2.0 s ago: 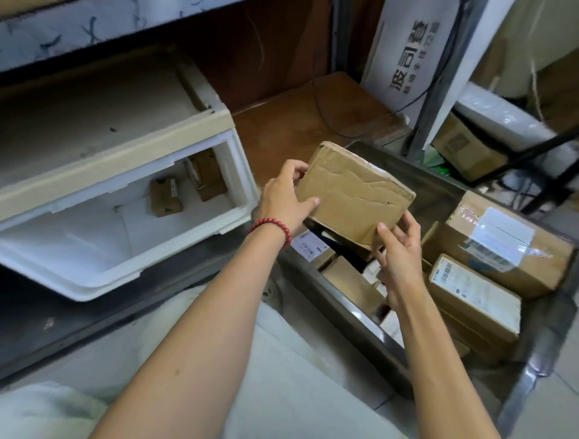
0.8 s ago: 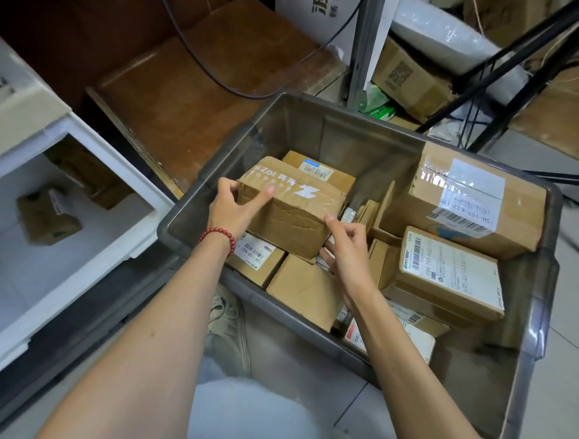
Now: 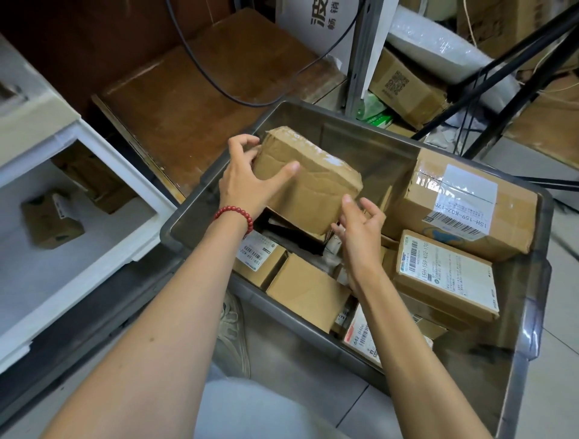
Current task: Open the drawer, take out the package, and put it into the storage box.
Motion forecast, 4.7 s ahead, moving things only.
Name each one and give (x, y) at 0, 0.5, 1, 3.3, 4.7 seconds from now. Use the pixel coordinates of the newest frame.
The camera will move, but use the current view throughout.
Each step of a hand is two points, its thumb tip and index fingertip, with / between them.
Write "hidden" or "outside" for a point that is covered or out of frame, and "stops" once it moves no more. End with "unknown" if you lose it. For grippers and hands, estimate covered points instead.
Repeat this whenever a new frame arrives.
brown cardboard box with Z-printed tape: (306, 181) (308, 170) stops
small narrow cardboard box: (52, 220) (52, 220) (52, 220) (46, 229) (217, 258)
left hand: (296, 164)/(260, 143) (291, 202)/(280, 165) (258, 217)/(241, 182) (58, 242)/(37, 240) (193, 290)/(182, 233)
right hand: (348, 196)/(360, 197) (315, 211)/(338, 171) (290, 228)/(300, 180) (73, 235)/(68, 240) (257, 283)/(265, 232)

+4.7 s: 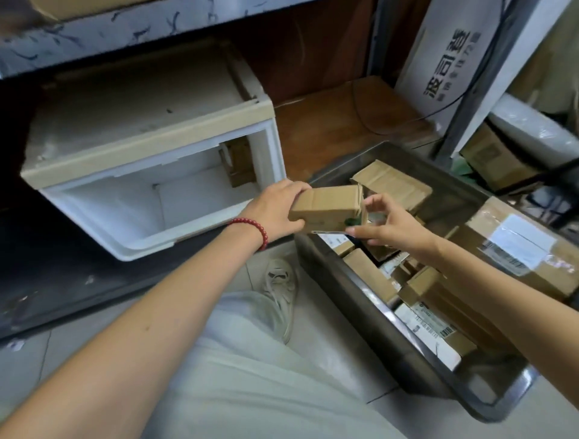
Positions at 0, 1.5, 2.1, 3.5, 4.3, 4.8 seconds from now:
small narrow cardboard box: (327, 208) (353, 223) (318, 234) stops
crumpled taped cardboard parcel with scribbled label: (237, 154) (237, 154) (237, 154) (221, 155) (214, 196) (229, 247)
left hand: (307, 221)/(312, 189) (280, 237)/(275, 219) (186, 234)/(168, 212) (224, 162)/(205, 151) (195, 197)/(178, 183) (195, 238)/(178, 222)
right hand: (347, 230)/(358, 206) (338, 231)/(349, 208) (239, 229)/(242, 198) (227, 186)/(227, 162) (226, 201)/(246, 173) (259, 235)/(263, 228)

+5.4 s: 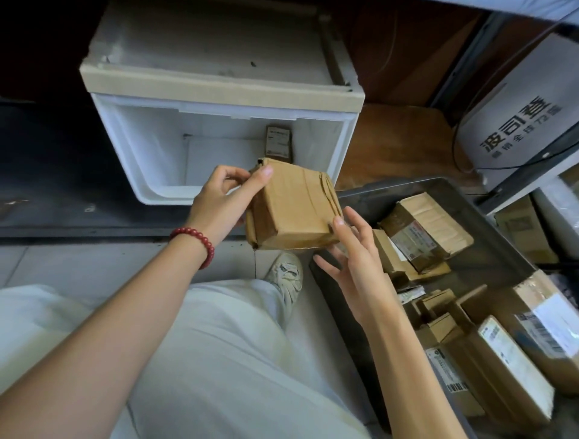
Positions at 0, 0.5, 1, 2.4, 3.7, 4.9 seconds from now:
crumpled taped cardboard parcel with scribbled label: (292, 205) (304, 211) (298, 224) (434, 252) (389, 233) (389, 233)
left hand: (265, 165)/(252, 174) (276, 182)/(267, 176) (288, 194)/(273, 190) (425, 241)/(427, 210) (283, 211)/(273, 191) (234, 174)/(227, 159)
right hand: (331, 220)/(341, 205) (328, 229)/(350, 214) (338, 220)/(332, 219) (448, 277)/(452, 274) (338, 226)/(345, 215) (258, 166)/(268, 146)

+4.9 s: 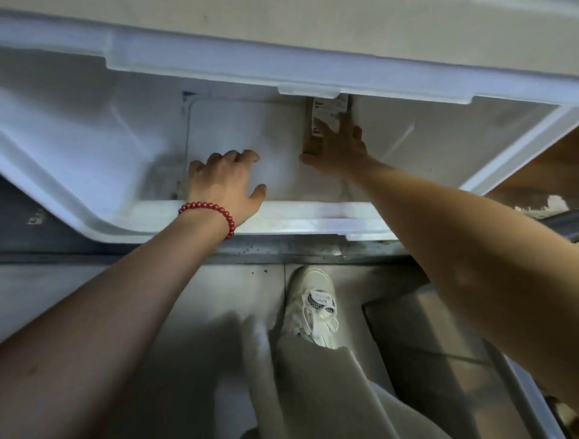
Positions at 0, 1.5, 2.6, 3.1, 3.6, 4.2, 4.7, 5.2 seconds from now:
small cardboard box with red-cornered shipping label: (329, 118) (384, 374) (415, 379) (411, 361) (396, 388) outside outside outside
left hand: (263, 180)/(252, 150) (283, 359)/(254, 278) (349, 406)/(280, 314) (360, 395)/(271, 264) (357, 421)/(277, 277) outside/(345, 345) outside/(409, 278) outside
right hand: (301, 156)/(317, 121) outside/(529, 358) outside/(539, 365) outside/(507, 358) outside/(487, 391) outside/(536, 377) outside/(523, 374) outside

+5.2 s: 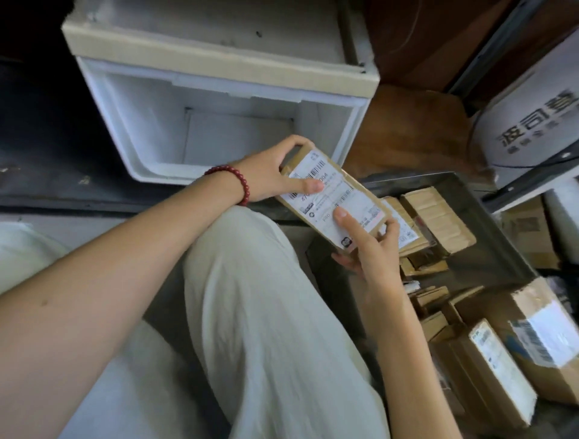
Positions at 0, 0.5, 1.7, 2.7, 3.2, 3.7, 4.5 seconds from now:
small cardboard box with red-cornered shipping label: (333, 199) (455, 254) (414, 302) (398, 288) (398, 288) hidden hidden
left hand: (328, 181)/(319, 146) (429, 234)/(442, 203) (394, 243)/(402, 227) (367, 210)/(353, 184) (297, 90)/(273, 28) outside unknown
right hand: (337, 214)/(373, 204) (465, 263)/(488, 268) (428, 309)/(447, 318) (386, 258)/(407, 249) (346, 107)/(407, 55) outside outside

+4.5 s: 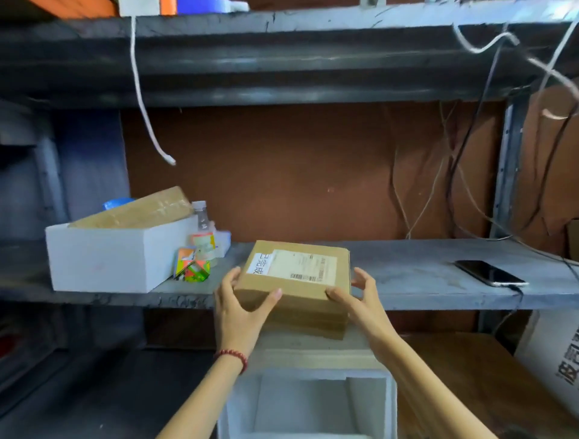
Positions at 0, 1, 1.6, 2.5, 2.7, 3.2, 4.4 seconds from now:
larger cardboard box with handwritten Chinese note: (294, 285) outside outside outside outside (314, 378) outside
left hand: (280, 291)/(243, 267) outside outside outside outside (286, 400)/(261, 371) outside
right hand: (328, 287)/(351, 267) outside outside outside outside (350, 379)/(364, 353) outside

